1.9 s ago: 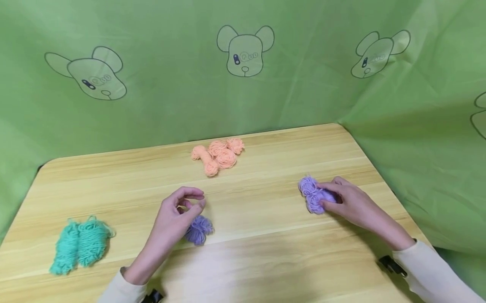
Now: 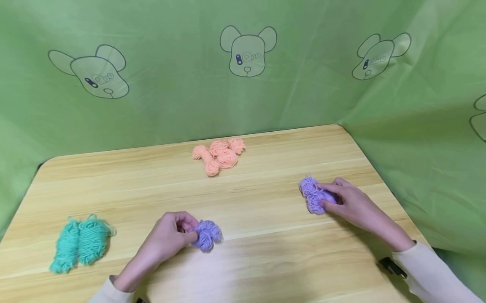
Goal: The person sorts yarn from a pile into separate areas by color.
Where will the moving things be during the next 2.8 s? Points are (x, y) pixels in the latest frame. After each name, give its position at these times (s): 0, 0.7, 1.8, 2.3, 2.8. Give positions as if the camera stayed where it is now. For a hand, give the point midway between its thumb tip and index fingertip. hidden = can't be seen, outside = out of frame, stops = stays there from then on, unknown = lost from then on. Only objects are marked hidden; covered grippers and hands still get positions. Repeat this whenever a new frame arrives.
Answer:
small purple yarn bundle: (207, 235) (231, 210) (276, 202) (294, 198) (306, 202)
left hand: (210, 232) (233, 210) (278, 200) (296, 198) (309, 203)

